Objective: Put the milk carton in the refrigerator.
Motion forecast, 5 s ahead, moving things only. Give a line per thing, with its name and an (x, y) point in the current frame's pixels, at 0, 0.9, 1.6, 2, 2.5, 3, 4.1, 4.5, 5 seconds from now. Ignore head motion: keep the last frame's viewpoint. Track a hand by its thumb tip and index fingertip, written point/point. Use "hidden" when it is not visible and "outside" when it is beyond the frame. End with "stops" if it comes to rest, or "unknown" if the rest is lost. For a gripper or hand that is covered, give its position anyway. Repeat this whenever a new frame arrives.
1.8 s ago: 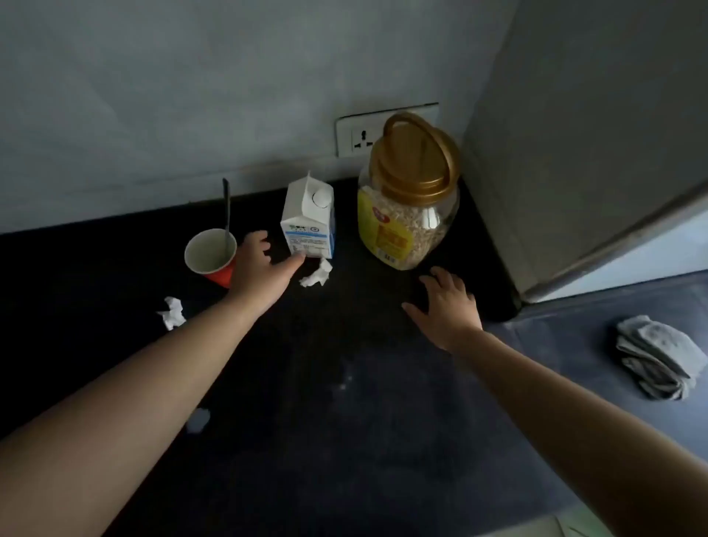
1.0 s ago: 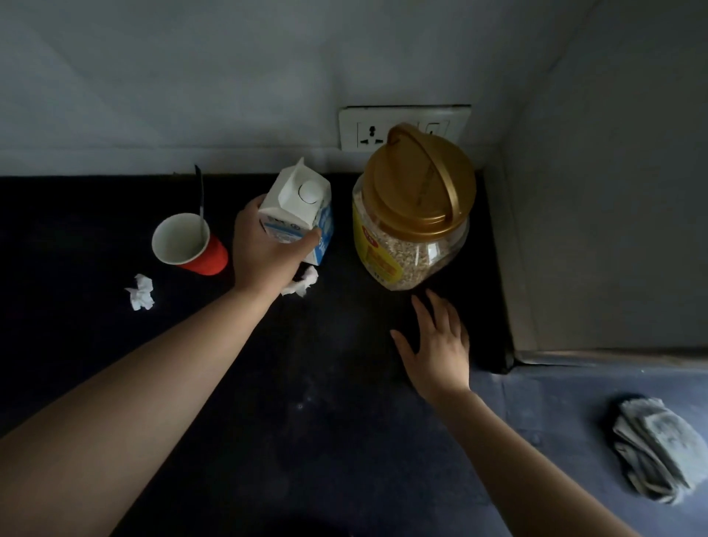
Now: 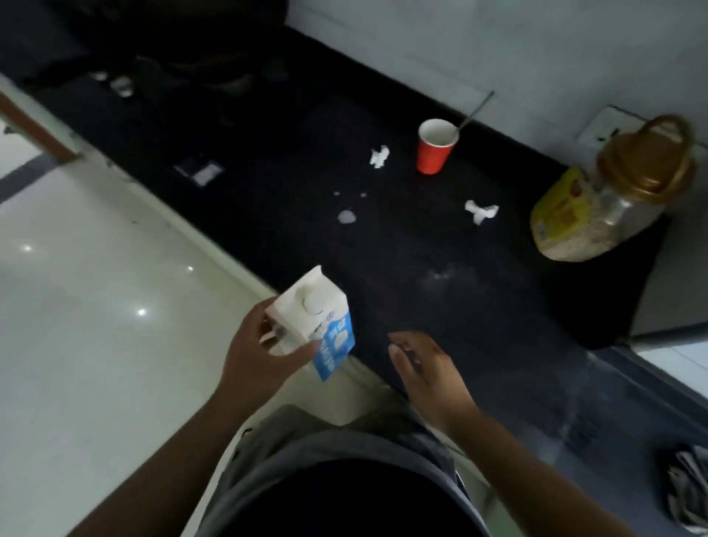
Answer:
white and blue milk carton: (313, 321) outside outside outside outside outside outside outside outside
left hand: (322, 351)/(294, 307) outside outside outside unknown
right hand: (390, 348)/(386, 337) outside outside outside outside outside outside outside outside

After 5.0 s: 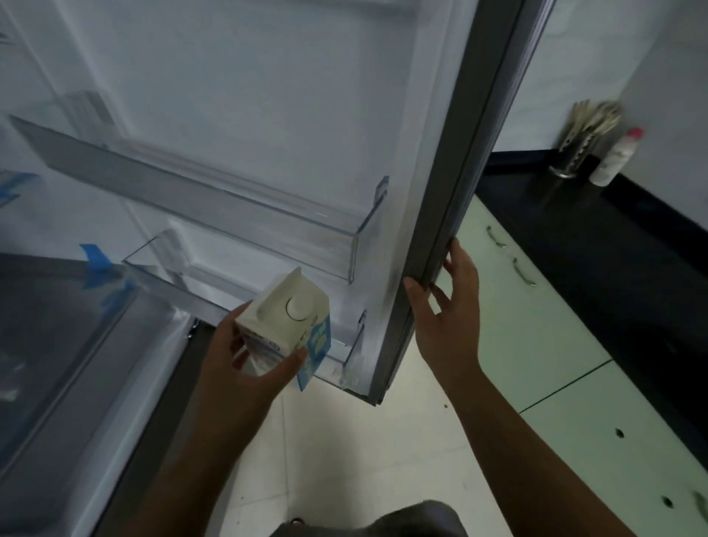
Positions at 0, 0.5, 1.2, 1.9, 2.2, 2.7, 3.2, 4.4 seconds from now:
white and blue milk carton: (287, 327) (339, 283) (220, 398) outside outside outside outside outside
grey upper refrigerator door: (288, 177) (321, 147) (246, 163) stops
left hand: (300, 362)/(270, 312) (366, 302)/(327, 266) (275, 390)/(184, 400) outside outside outside outside (257, 178)/(229, 145)
right hand: (409, 278)/(451, 237) (430, 229)/(456, 190) (305, 294)/(277, 278) outside outside outside outside (373, 190)/(361, 150)

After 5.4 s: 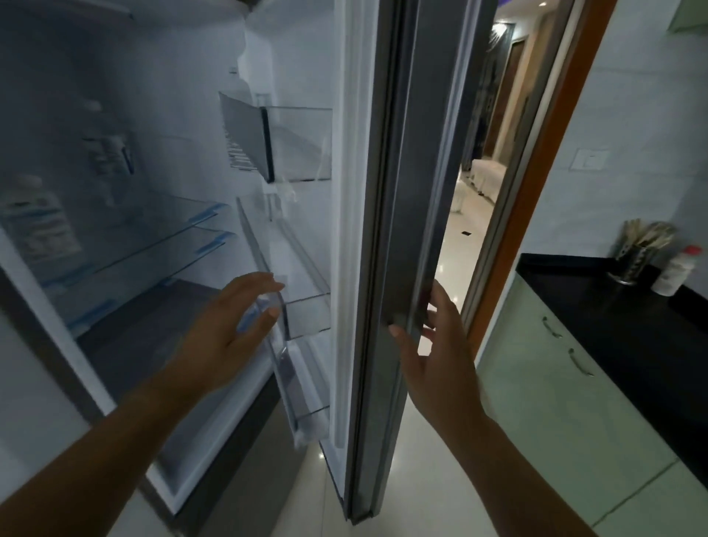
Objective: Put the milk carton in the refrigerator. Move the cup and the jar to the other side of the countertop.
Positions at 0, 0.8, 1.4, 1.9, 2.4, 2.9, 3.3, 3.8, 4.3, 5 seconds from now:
grey upper refrigerator door: (365, 244) (223, 211) (196, 209) (202, 341) stops
left hand: (277, 307)/(285, 285) outside (3, 322)/outside outside outside unknown
right hand: (390, 325)/(420, 282) (103, 351)/(127, 288) (78, 338)/(95, 273) (131, 477)/(115, 451) outside unknown

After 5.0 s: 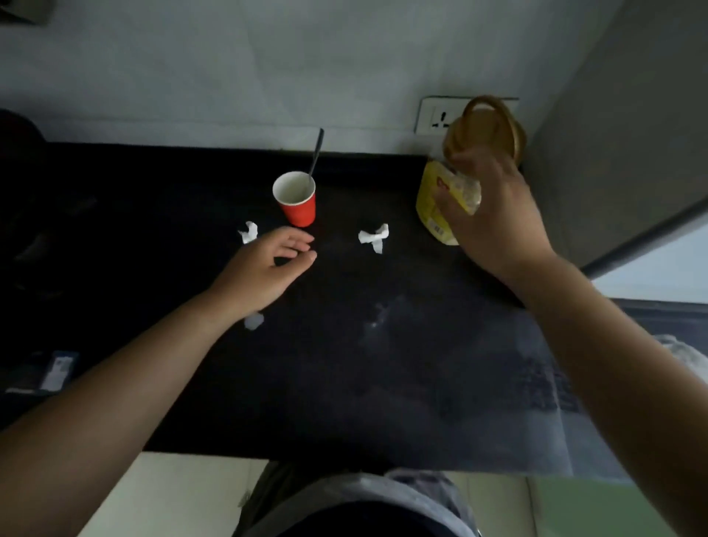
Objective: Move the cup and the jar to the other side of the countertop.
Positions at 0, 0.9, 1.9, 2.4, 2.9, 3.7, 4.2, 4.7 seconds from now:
red paper cup: (295, 199) (309, 206) (177, 428) outside outside outside outside outside
metal spoon: (316, 155) (316, 160) (112, 376) outside outside outside outside outside
oat jar with gold lid: (467, 177) (458, 187) (308, 332) outside outside outside outside outside
left hand: (315, 255)/(318, 243) (319, 204)/(312, 178) (195, 438)/(160, 389) outside outside outside outside outside
right hand: (436, 188)/(455, 160) (473, 107)/(483, 92) (248, 325)/(234, 313) outside outside outside outside outside

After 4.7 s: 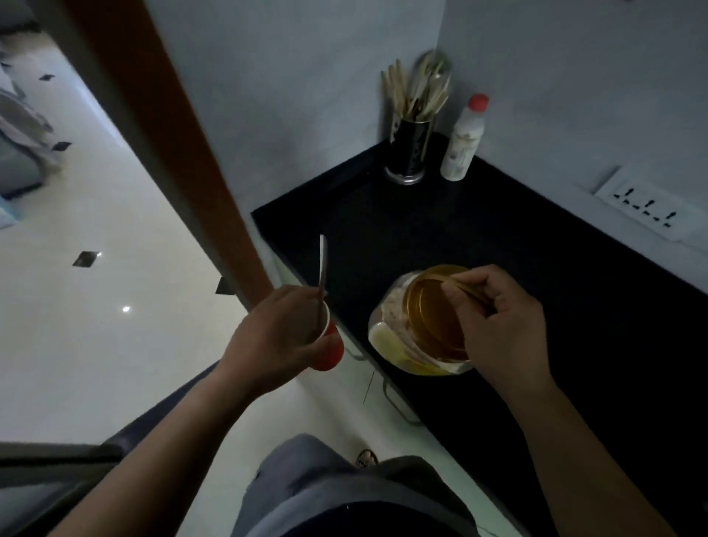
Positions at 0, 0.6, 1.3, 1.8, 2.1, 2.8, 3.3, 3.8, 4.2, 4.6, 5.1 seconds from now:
red paper cup: (324, 338) (402, 178) (429, 176) (439, 186) (434, 178) stops
metal spoon: (322, 272) (429, 128) (455, 136) (466, 161) (463, 153) (460, 150) (458, 152) (469, 77) (447, 82) (439, 93) hidden
oat jar with gold lid: (423, 322) (479, 189) (503, 160) (506, 158) (512, 159) stops
left hand: (342, 335)/(327, 285) (412, 164)/(422, 143) (438, 162)/(447, 144) (442, 182)/(453, 163) (433, 177)/(447, 146) (382, 200)/(391, 188) (381, 201)/(390, 189) (380, 201)/(389, 190) (380, 202)/(389, 191) (380, 201)/(389, 191) (393, 192)/(399, 183)
right hand: (447, 289)/(448, 289) (501, 134)/(497, 124) (523, 129)/(543, 116) (516, 139)/(560, 115) (498, 150)/(548, 130) (447, 155)/(451, 156) (456, 152)/(452, 157) (472, 70)/(473, 72) (439, 85)/(440, 86) (430, 101)/(433, 97) (438, 143)/(454, 152)

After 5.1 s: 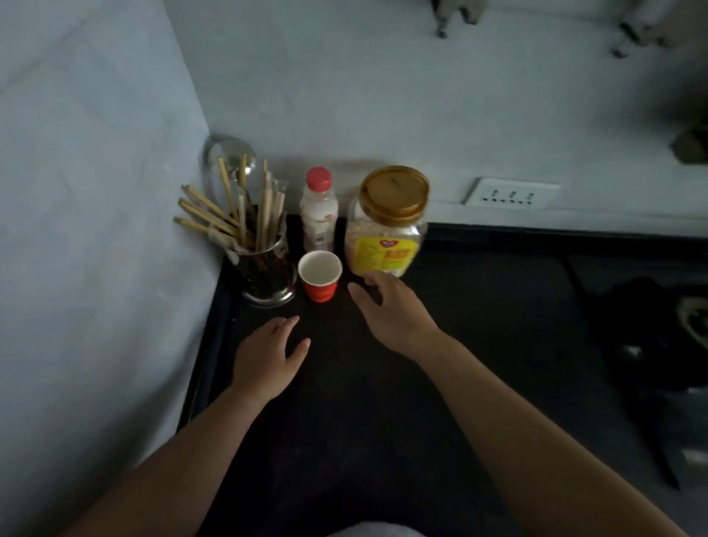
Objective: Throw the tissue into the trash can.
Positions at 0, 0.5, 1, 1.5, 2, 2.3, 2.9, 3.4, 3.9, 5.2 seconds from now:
left hand: (307, 339)/(295, 315) outside/(532, 516) outside outside outside outside outside outside outside outside
right hand: (349, 282)/(360, 268) outside outside outside outside outside outside outside outside outside

